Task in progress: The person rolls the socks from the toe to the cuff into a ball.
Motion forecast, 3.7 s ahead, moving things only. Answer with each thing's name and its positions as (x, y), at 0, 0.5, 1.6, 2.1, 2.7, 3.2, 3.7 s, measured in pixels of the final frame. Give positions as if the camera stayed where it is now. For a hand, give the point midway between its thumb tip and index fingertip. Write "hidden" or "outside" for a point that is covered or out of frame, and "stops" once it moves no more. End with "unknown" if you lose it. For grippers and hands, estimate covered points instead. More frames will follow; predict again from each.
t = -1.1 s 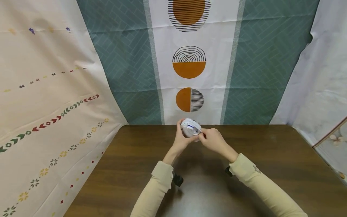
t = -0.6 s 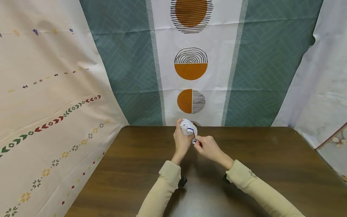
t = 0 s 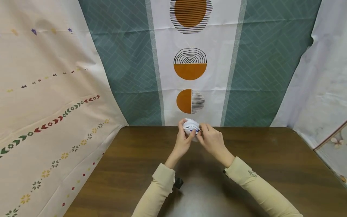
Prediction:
rolled white socks with blue stripes: (191, 128) (190, 131) (190, 133) (188, 127) (187, 133) (197, 139) hidden
left hand: (191, 126) (189, 129) (190, 128) (181, 123) (182, 125) (193, 132) unknown
right hand: (198, 130) (197, 136) (194, 138) (184, 140) (192, 137) (197, 137) unknown

